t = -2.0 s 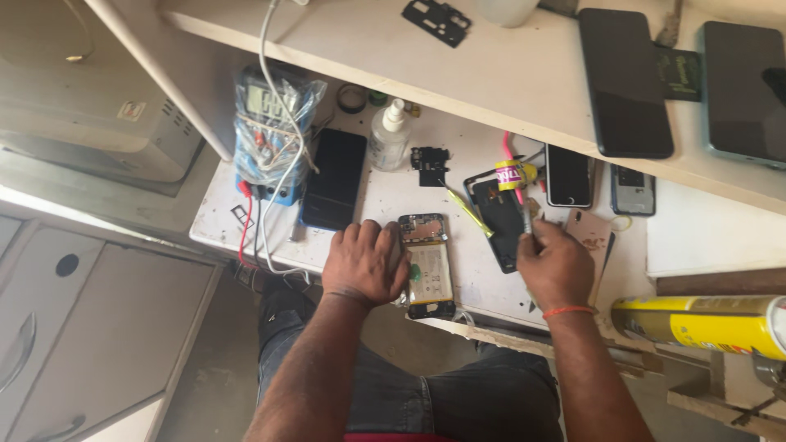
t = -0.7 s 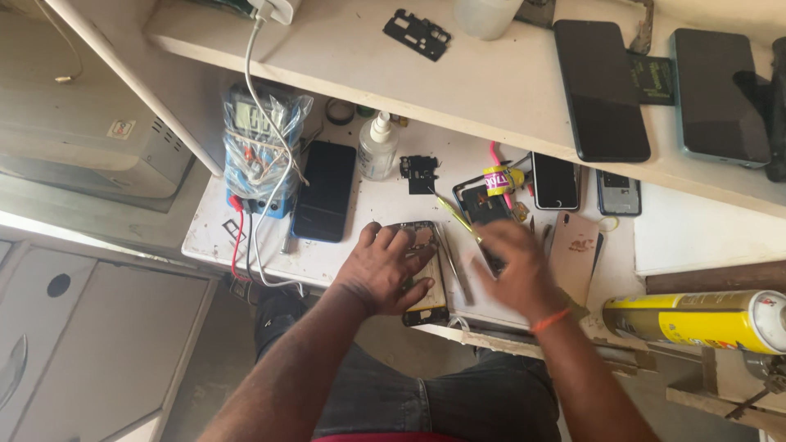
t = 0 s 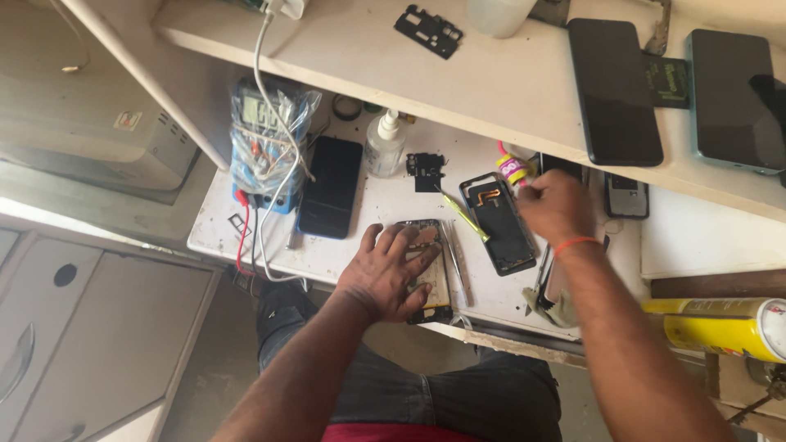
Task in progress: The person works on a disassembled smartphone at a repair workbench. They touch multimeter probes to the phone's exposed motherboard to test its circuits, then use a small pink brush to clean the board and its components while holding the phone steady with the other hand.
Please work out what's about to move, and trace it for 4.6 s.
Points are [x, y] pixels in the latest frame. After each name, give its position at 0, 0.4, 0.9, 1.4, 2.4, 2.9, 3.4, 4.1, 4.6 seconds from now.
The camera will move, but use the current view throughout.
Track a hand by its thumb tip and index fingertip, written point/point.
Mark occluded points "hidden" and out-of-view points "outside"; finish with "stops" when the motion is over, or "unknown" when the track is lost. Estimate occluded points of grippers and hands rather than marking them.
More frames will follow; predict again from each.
pink brush: [513, 172] [526, 185] [535, 201] [557, 195] [496, 254] [456, 259] [458, 256] [457, 256] [445, 260]
yellow glue tube: [513, 169] [512, 168] [510, 167] [526, 187] stops
left hand: [427, 289]/[436, 244] [424, 286]/[434, 243] [421, 286]/[433, 243] [419, 286]/[433, 242] [421, 286]/[434, 243] [422, 288]/[436, 242] [423, 286]/[437, 242] [422, 288]/[436, 243] [424, 288]/[412, 252]
right hand: [523, 188]/[532, 188] [541, 201]/[535, 196] [552, 209]/[530, 215] [579, 192]/[576, 208] [506, 280]/[504, 264] [475, 298]/[462, 255] [476, 297]/[465, 257] [477, 298]/[463, 258] [465, 300]/[453, 262]

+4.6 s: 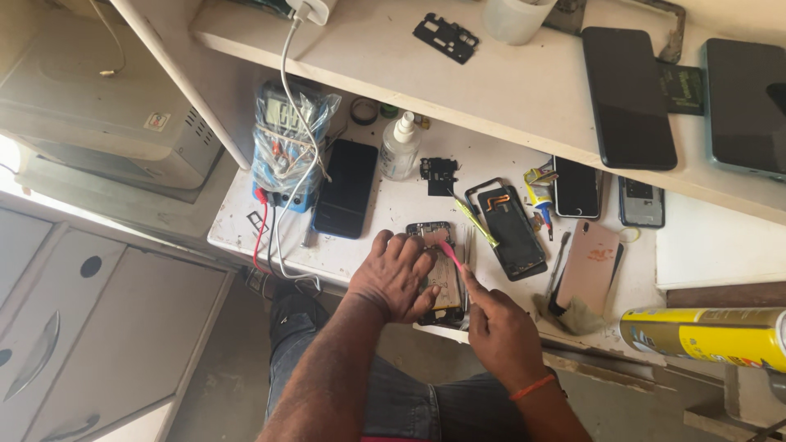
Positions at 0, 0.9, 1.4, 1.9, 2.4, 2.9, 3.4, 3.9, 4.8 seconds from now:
left hand: [435, 291]/[424, 256] [433, 290]/[423, 262] [434, 289]/[425, 259] [434, 289]/[426, 259] [431, 289]/[424, 259] [424, 283]/[418, 258] [413, 271]/[398, 258] stops

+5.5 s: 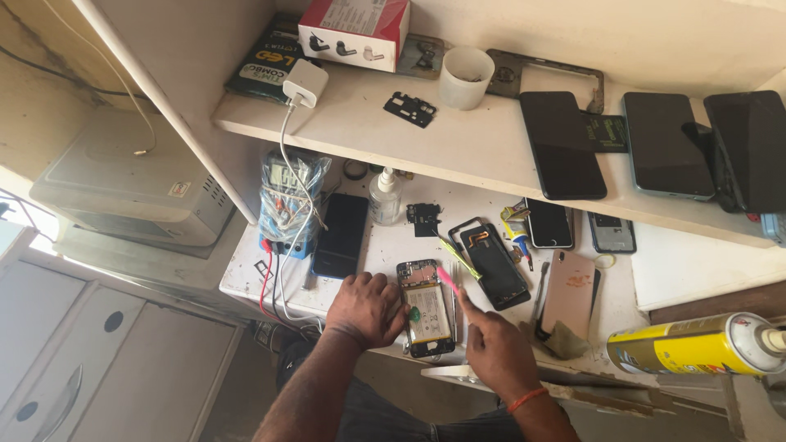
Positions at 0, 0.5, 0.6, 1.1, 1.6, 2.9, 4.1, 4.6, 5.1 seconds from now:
pink brush: [453, 286] [460, 290] [471, 279] [444, 295] [442, 293] [444, 295] [437, 293] [442, 294] [460, 286]
right hand: [475, 327]/[460, 290] [478, 330]/[466, 292] [486, 321]/[476, 285] [465, 338]/[453, 300] [462, 334]/[451, 301] [466, 336]/[454, 302] [460, 332]/[444, 300] [459, 334]/[448, 300] [480, 325]/[465, 290]

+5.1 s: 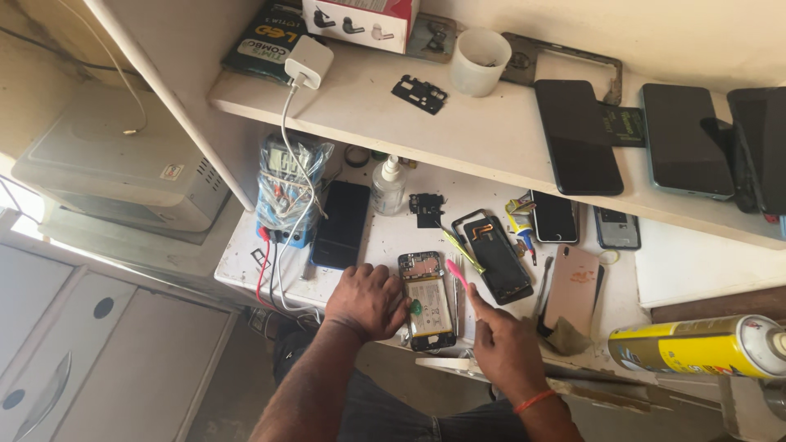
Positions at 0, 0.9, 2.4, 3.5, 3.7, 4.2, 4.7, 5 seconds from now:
pink brush: [462, 279] [452, 283] [463, 275] [447, 269] [444, 270] [460, 267] [454, 285] [454, 286]
right hand: [481, 319]/[467, 283] [467, 324]/[460, 291] [479, 320]/[472, 282] [466, 307]/[454, 277] [464, 305]/[449, 274] [478, 310]/[467, 272] [470, 329]/[460, 292] [469, 330]/[461, 292]

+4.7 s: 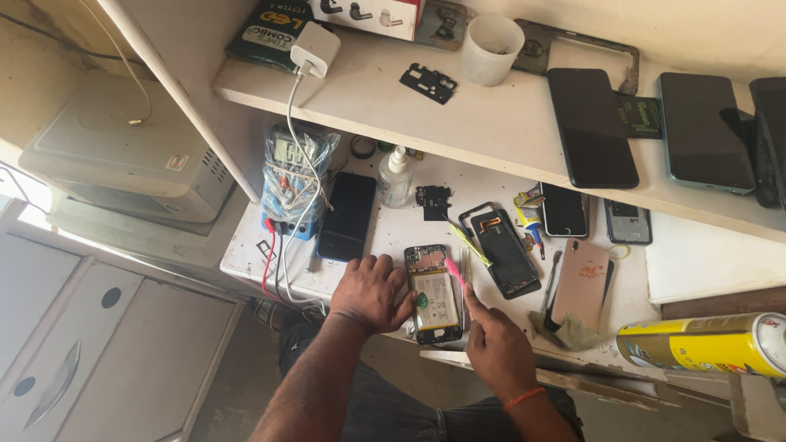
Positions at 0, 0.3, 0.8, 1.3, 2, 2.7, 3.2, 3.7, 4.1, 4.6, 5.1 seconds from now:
pink brush: [461, 279] [460, 279] [462, 279] [460, 281] [431, 272] [423, 270] [418, 258] [435, 256] [466, 262] [461, 270] [461, 267]
right hand: [476, 322]/[466, 285] [475, 323]/[467, 285] [481, 324]/[473, 285] [480, 325]/[469, 286] [455, 315]/[440, 279] [445, 313]/[432, 276] [440, 295]/[423, 260] [449, 292]/[437, 261] [480, 303]/[471, 265] [476, 314]/[466, 276] [477, 310]/[468, 273]

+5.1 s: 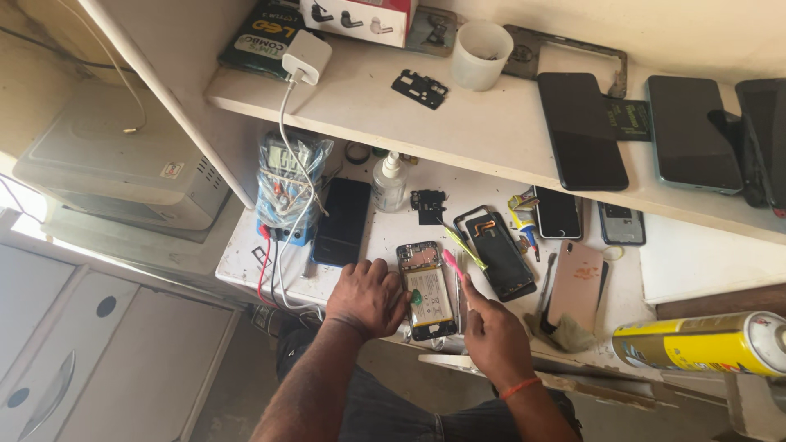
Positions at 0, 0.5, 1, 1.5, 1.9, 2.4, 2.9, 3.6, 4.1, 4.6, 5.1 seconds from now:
pink brush: [457, 270] [440, 278] [446, 273] [449, 277] [458, 265] [451, 265] [448, 275] [459, 270] [455, 266] [462, 268] [446, 261]
right hand: [473, 313]/[464, 276] [461, 321]/[450, 284] [469, 309]/[458, 283] [470, 314]/[459, 286] [478, 309]/[466, 275] [473, 306]/[460, 277] [470, 315]/[458, 281] [477, 312]/[468, 276] [474, 310]/[465, 275] [477, 310]/[468, 272] [464, 303]/[453, 263]

